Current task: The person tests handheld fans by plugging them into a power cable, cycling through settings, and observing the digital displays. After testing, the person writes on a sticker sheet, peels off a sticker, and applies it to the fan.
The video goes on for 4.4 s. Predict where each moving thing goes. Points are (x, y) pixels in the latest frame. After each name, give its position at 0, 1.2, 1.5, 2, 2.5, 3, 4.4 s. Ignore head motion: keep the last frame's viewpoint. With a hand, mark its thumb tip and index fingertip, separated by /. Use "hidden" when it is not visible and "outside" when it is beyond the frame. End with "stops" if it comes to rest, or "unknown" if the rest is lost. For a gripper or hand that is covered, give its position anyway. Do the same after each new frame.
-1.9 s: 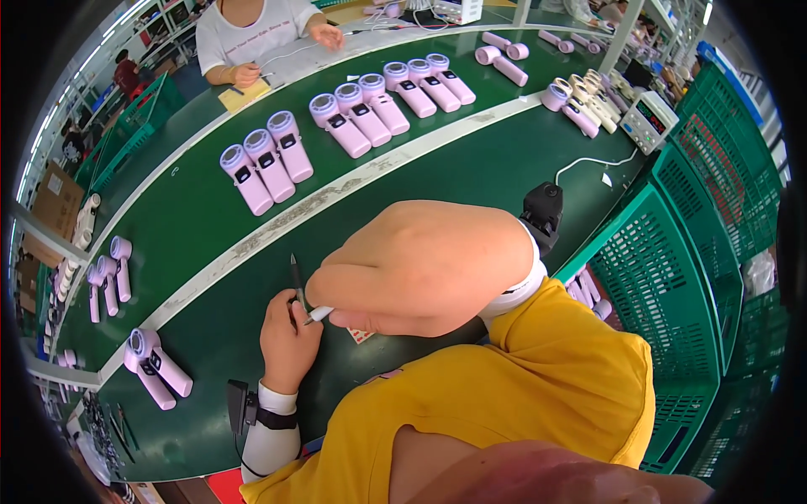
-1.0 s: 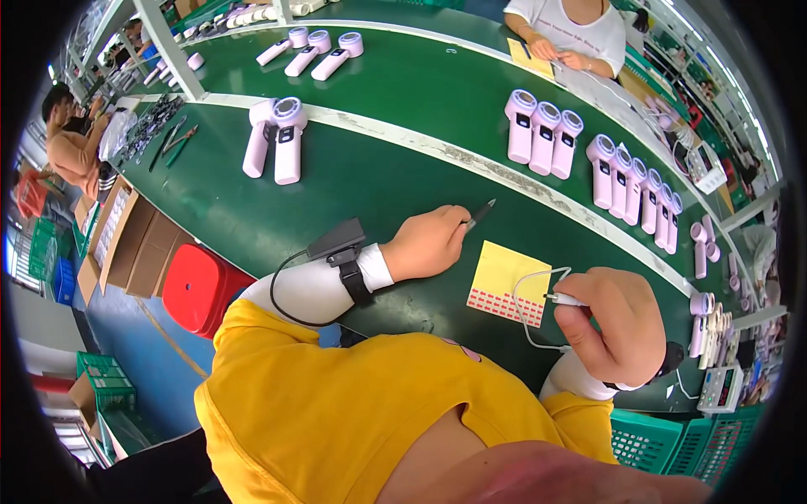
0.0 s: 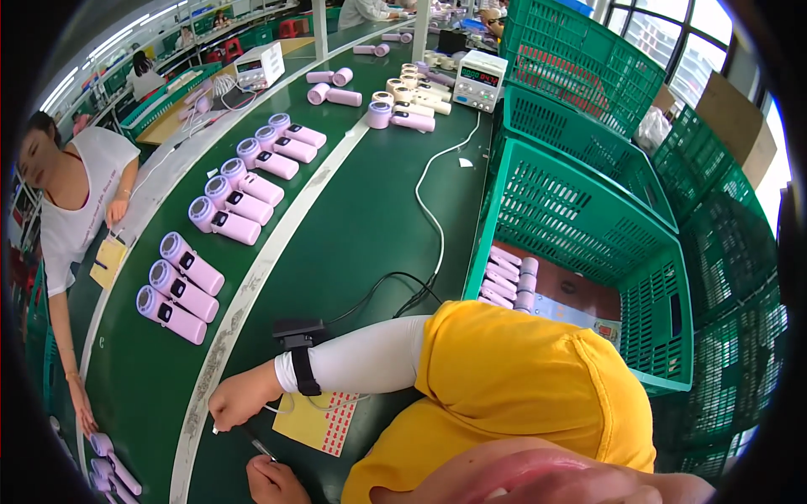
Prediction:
black pen: (265, 451) (252, 461) (250, 462) (239, 463) (236, 463) (233, 463) (220, 454)
white power cable: (440, 246) (421, 273) (414, 277) (395, 287) (401, 274) (409, 284) (391, 286)
left hand: (256, 457)/(259, 459) (254, 465)/(261, 475) (251, 465)/(258, 476) (254, 468)/(254, 470) (250, 467)/(250, 466) (242, 465)/(242, 464) (246, 467)/(247, 473)
right hand: (223, 430)/(236, 429) (220, 444)/(230, 437) (224, 453)/(234, 450) (232, 465)/(242, 463) (234, 466)/(242, 464) (234, 468)/(242, 467) (223, 462)/(228, 458)

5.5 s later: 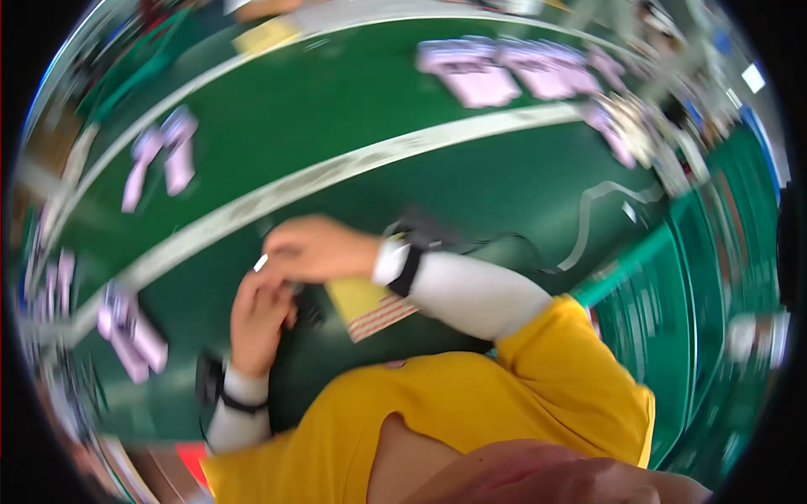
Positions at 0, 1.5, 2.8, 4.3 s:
white power cable: (580, 239) (588, 242) (581, 251) (595, 275)
lilac handheld fan: (139, 169) (168, 148) (188, 136) (203, 216)
lilac handheld fan: (179, 149) (179, 149) (179, 149) (292, 191)
left hand: (286, 293)/(283, 278) (193, 154)/(179, 153) (186, 157)/(180, 155) (250, 217)/(239, 176)
right hand: (269, 269)/(276, 259) (283, 275)/(297, 285) (278, 279)/(287, 284) (295, 156)/(289, 173)

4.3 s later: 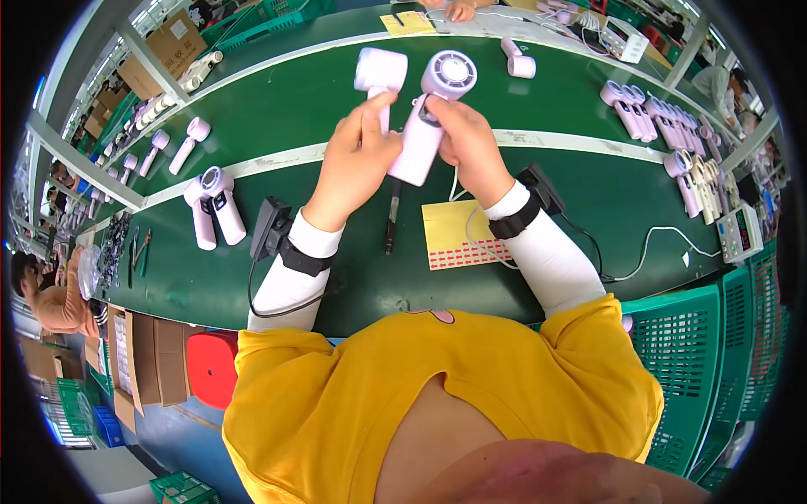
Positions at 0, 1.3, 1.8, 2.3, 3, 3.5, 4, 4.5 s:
lilac handheld fan: (378, 96) (386, 115) (383, 111) (382, 112) (384, 115) (387, 115) stops
lilac handheld fan: (430, 116) (477, 111) (476, 110) (478, 110) (478, 110) (478, 111) (473, 111) (468, 107)
left hand: (388, 131)/(387, 103) (408, 144)/(385, 82) (405, 154)/(390, 88) (403, 157)/(393, 93) (407, 159)/(398, 96) (409, 157)/(397, 93) (412, 155)/(400, 98) (407, 150)/(399, 96)
right hand: (434, 101)/(424, 114) (473, 108)/(450, 78) (469, 116)/(454, 79) (477, 96)/(453, 80) (474, 115)/(452, 78) (473, 111)/(452, 77) (471, 111)/(451, 78) (466, 110)/(449, 81)

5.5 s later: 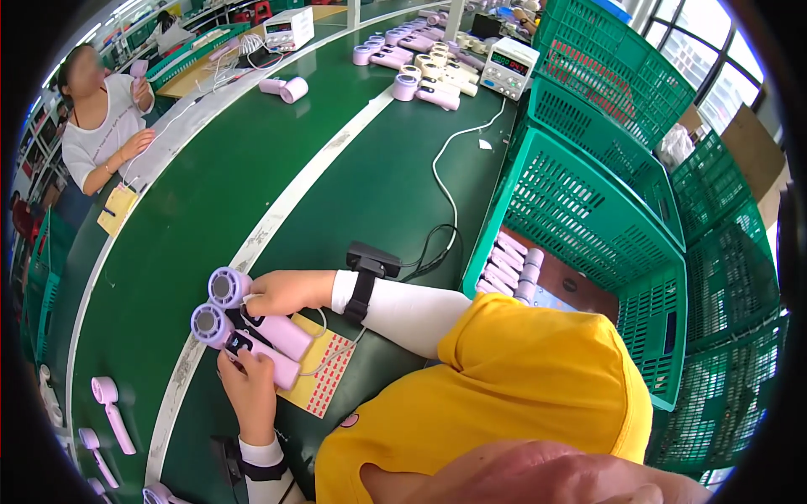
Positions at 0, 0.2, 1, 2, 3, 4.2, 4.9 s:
white power cable: (454, 214) (454, 214) (444, 226) (455, 220) (454, 221) (369, 142) (391, 137)
lilac handheld fan: (112, 413) (112, 413) (117, 377) (252, 350) (221, 365) (183, 400) (184, 401)
left hand: (252, 354)/(242, 350) (253, 353)/(235, 343) (133, 417)/(126, 424) (244, 372)/(256, 342) (232, 382)/(213, 350) (184, 394)/(182, 378) (180, 394)/(185, 383)
right hand: (249, 310)/(258, 310) (247, 307)/(252, 293) (259, 274)/(267, 275) (235, 240)/(225, 296) (247, 243)/(259, 242) (443, 101)/(446, 82) (460, 119)/(466, 116)

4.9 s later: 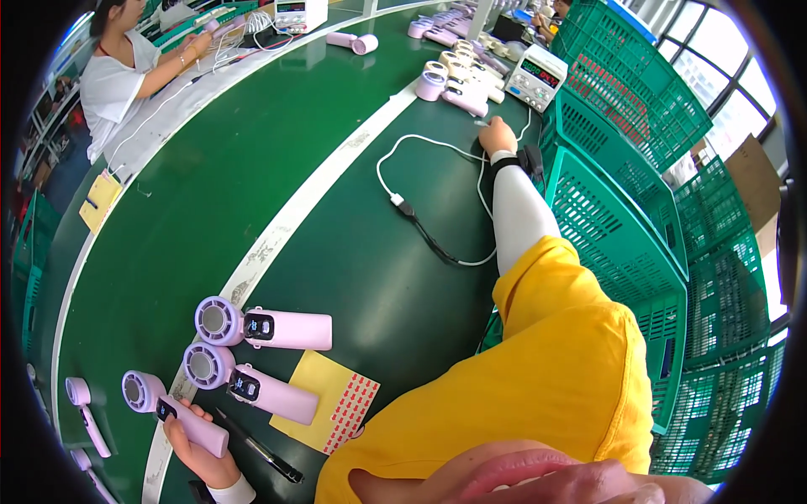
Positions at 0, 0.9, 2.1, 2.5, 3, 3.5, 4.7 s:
white power cable: (409, 136) (402, 138) (387, 130) (385, 129) (383, 129) (387, 116) (387, 115)
lilac handheld fan: (171, 412) (167, 411) hidden hidden hidden (173, 485) outside
left hand: (172, 420)/(175, 405) (167, 415)/(166, 399) (207, 335)/(112, 231) (194, 346)/(106, 242) (189, 372)/(94, 266) (180, 463)/(158, 454) outside
right hand: (485, 126)/(491, 124) (477, 126)/(482, 125) (481, 124)/(482, 121) (479, 123)/(481, 122) (477, 122)/(479, 123) (475, 112)/(479, 118) (473, 107)/(478, 114)

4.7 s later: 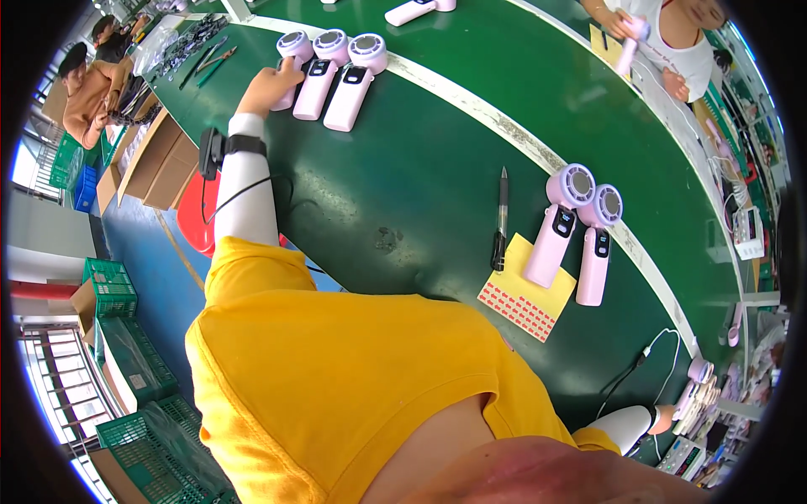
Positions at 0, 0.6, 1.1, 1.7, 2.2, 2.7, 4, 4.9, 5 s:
lilac handheld fan: (289, 69) (262, 57) hidden hidden hidden hidden (284, 73) stops
lilac handheld fan: (319, 74) (319, 74) (319, 74) (319, 74) (333, 56) hidden (318, 61) (322, 81) (318, 82)
left hand: (294, 75)/(285, 81) (262, 60)/(274, 52) (293, 59)/(297, 61) (281, 59)/(268, 58) (306, 70)/(295, 66) (317, 78)/(310, 68) (337, 67)/(339, 57) (337, 81)/(318, 71) (332, 77)/(312, 65)
right hand: (671, 409)/(663, 414) (656, 404)/(651, 404) (661, 409)/(658, 410) (662, 408)/(658, 411) (662, 407)/(658, 409) (663, 405)/(658, 408) (674, 407)/(666, 414) unknown

